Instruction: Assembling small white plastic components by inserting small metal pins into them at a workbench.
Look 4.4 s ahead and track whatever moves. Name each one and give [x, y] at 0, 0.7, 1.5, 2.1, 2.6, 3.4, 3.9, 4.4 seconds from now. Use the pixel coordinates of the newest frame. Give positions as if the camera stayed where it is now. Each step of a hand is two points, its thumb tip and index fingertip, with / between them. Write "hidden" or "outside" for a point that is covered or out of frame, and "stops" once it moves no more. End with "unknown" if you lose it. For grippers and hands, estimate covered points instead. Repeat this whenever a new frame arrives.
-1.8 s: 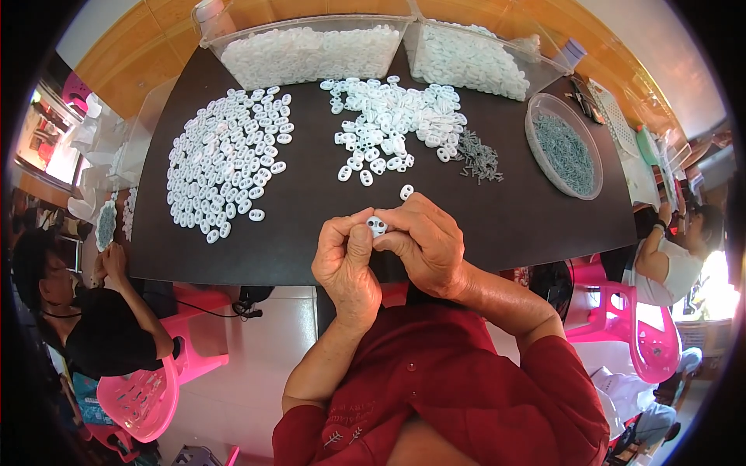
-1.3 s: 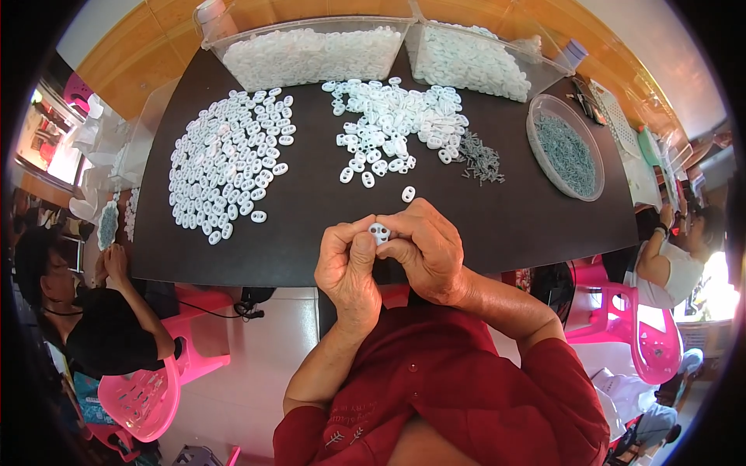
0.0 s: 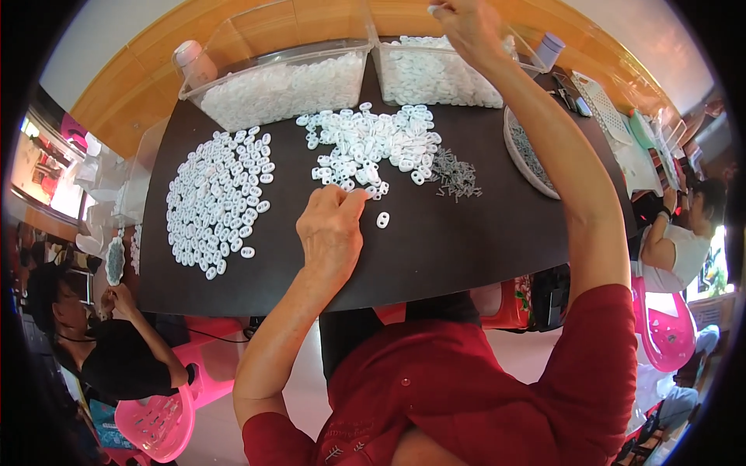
small white plastic insert: hidden hidden [384, 217] [381, 237] [376, 246] [371, 250] [368, 252] [364, 253]
small grey metal pin: hidden hidden hidden hidden [385, 246] [376, 254] stops
left hand: [360, 210]/[368, 199] [382, 191]/[382, 190] [384, 218]/[388, 209] [385, 237]/[386, 232] [377, 245]/[380, 239] unknown
right hand: [433, 10]/[432, 5] [426, 50]/[424, 43] [442, 199]/[442, 198] [429, 199]/[432, 192] [393, 244]/[391, 231] [384, 252]/[383, 239] [382, 253]/[381, 240] [378, 253]/[376, 242]

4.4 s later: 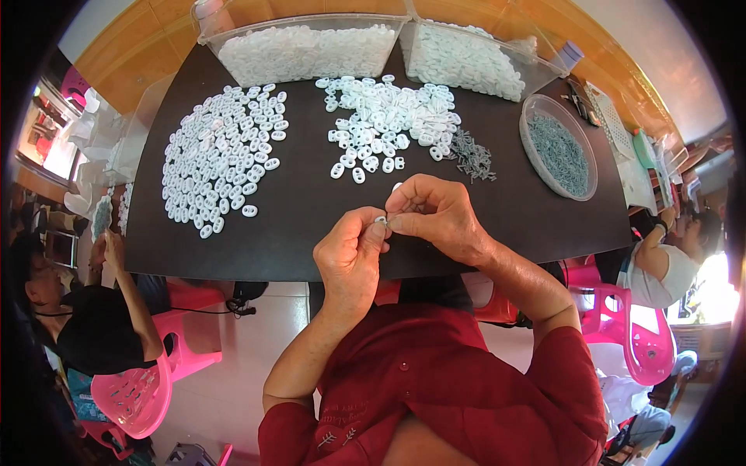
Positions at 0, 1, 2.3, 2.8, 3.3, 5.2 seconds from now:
white oval two-hole plastic cover: [396, 186] hidden [386, 200] [377, 211] [375, 203] [362, 207]
small white plastic insert: [380, 220] [369, 216] [360, 208] [364, 206] [364, 214] [359, 213]
small grey metal pin: [386, 221] hidden [369, 209] [369, 207] [367, 211] hidden
left hand: [383, 222]/[385, 219] [370, 218]/[376, 214] [362, 209]/[361, 196] [359, 205]/[364, 200] [359, 212]/[357, 200] [359, 214]/[352, 196]
right hand: [395, 222]/[393, 210] [378, 215]/[377, 208] [396, 199]/[388, 194] [380, 197]/[370, 205] [385, 200]/[375, 191] [374, 210]/[362, 198]

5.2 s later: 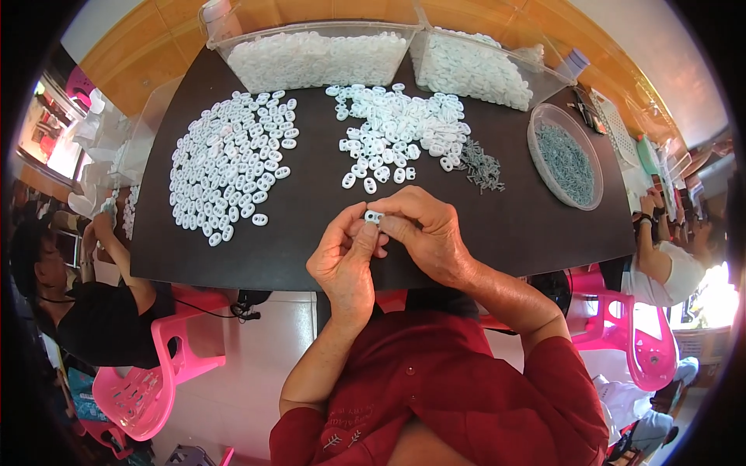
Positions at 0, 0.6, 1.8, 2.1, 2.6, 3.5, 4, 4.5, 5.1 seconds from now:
white oval two-hole plastic cover: [374, 217] [374, 219] [374, 225] [373, 226] [372, 220] [374, 233] [373, 239] [384, 228] hidden
small white plastic insert: [372, 223] [376, 226] [377, 231] [376, 231] [374, 226] [375, 237] [374, 243] [384, 231] hidden
left hand: [372, 224]/[365, 205] [366, 224]/[364, 210] [367, 234]/[366, 215] [366, 233]/[365, 218] [365, 227]/[367, 208] [359, 243]/[366, 226] [360, 246]/[364, 229] [373, 238]/[371, 213] [342, 173]/[346, 160]
right hand: [387, 220]/[375, 208] [383, 232]/[375, 204] [381, 234]/[376, 210] [381, 231]/[377, 211] [382, 229]/[378, 208] [380, 240]/[381, 223] [378, 240]/[378, 228] [396, 224]/[397, 214] [498, 41]/[502, 33]

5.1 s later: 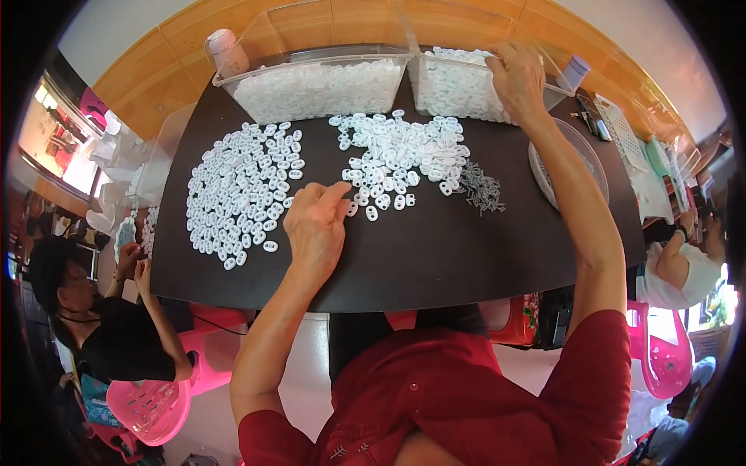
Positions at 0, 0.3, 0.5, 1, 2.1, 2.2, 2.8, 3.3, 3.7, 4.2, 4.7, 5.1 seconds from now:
small white plastic insert: hidden hidden hidden hidden [379, 230] [387, 235] [390, 247] [389, 255] [387, 256] [386, 255] [386, 256] [378, 255]
small grey metal pin: hidden hidden hidden hidden hidden hidden hidden [398, 256] [395, 255] [394, 255] [387, 255] [382, 256]
left hand: [344, 203]/[347, 190] [338, 181]/[339, 168] [343, 181]/[344, 165] [354, 181]/[349, 174] [377, 228]/[377, 225] [382, 232]/[383, 228] [393, 248]/[394, 240] [392, 255]/[394, 250] [390, 257]/[392, 253] [389, 257]/[392, 252] [387, 260]/[387, 253] [378, 258]/[379, 247]
right hand: [490, 60]/[493, 51] [484, 95]/[484, 87] [481, 118]/[481, 111] [480, 154]/[479, 148] [467, 214]/[467, 209] [460, 222]/[461, 217] [436, 239]/[436, 234] [408, 253]/[407, 242] [402, 257]/[403, 245] [400, 258]/[401, 246] [395, 258]/[394, 248] [392, 257]/[390, 245]

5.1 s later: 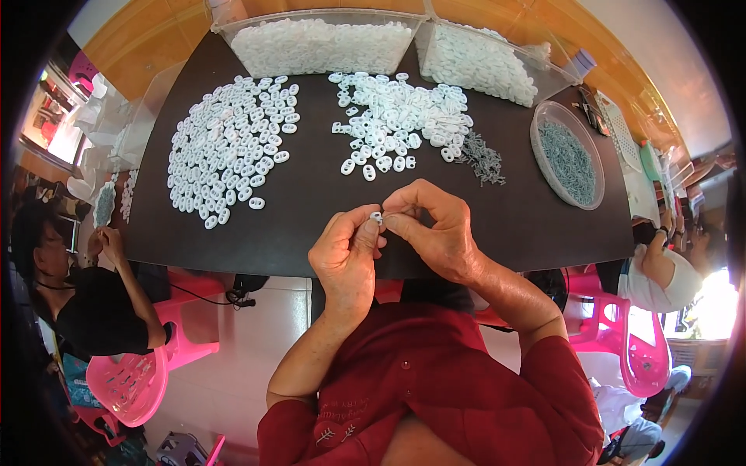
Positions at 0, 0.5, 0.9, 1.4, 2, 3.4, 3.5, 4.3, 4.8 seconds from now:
small white plastic insert: [375, 217] [363, 217] [340, 207] [359, 209] [364, 211] [363, 216] [361, 217] [366, 216] [368, 217]
small grey metal pin: [379, 218] [372, 218] [351, 206] [369, 206] [373, 209] hidden hidden hidden hidden
white oval two-hole plastic cover: [368, 172] [368, 172] [372, 183] [377, 198] [387, 202] [371, 212] stops
left hand: [375, 219]/[376, 209] [362, 219]/[367, 211] [338, 209]/[343, 198] [357, 210]/[360, 199] [362, 214]/[363, 202] [364, 219]/[362, 203] [364, 220]/[362, 201] [364, 218]/[361, 196] [360, 216]/[358, 196]
right hand: [390, 220]/[389, 207] [391, 191]/[388, 184] [370, 179]/[376, 174] [383, 195]/[376, 186] [390, 192]/[380, 191] [381, 210]/[376, 199] [382, 210]/[375, 200] [384, 215]/[377, 208] [380, 226]/[373, 203]

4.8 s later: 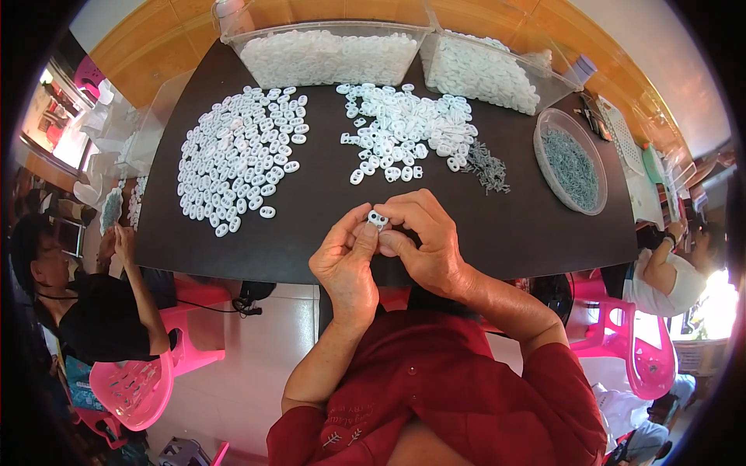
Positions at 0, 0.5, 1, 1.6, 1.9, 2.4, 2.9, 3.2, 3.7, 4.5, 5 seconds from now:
small white plastic insert: [378, 225] [381, 225] [385, 225] [384, 228] [383, 230] [380, 232] [383, 233] [384, 235] [384, 230] [376, 234] [372, 242]
white oval two-hole plastic cover: [378, 218] [382, 219] [383, 220] [383, 222] [381, 224] [378, 226] [382, 230] [383, 231] [383, 225] [376, 231] [372, 240]
left hand: [370, 224]/[368, 204] [371, 224]/[372, 207] [381, 225]/[378, 208] [379, 229]/[380, 209] [373, 229]/[373, 213] [369, 233]/[369, 216] [368, 236]/[373, 224] [371, 237]/[377, 226] [369, 234]/[374, 214] [367, 235]/[367, 216] [362, 242]/[366, 225]
right hand: [389, 234]/[383, 212] [393, 228]/[387, 207] [393, 230]/[389, 209] [393, 232]/[388, 212] [391, 237]/[388, 213] [382, 235]/[384, 211] [386, 233]/[388, 218] [390, 232]/[391, 220] [384, 237]/[389, 215] [380, 238]/[384, 218] [376, 242]/[380, 226]

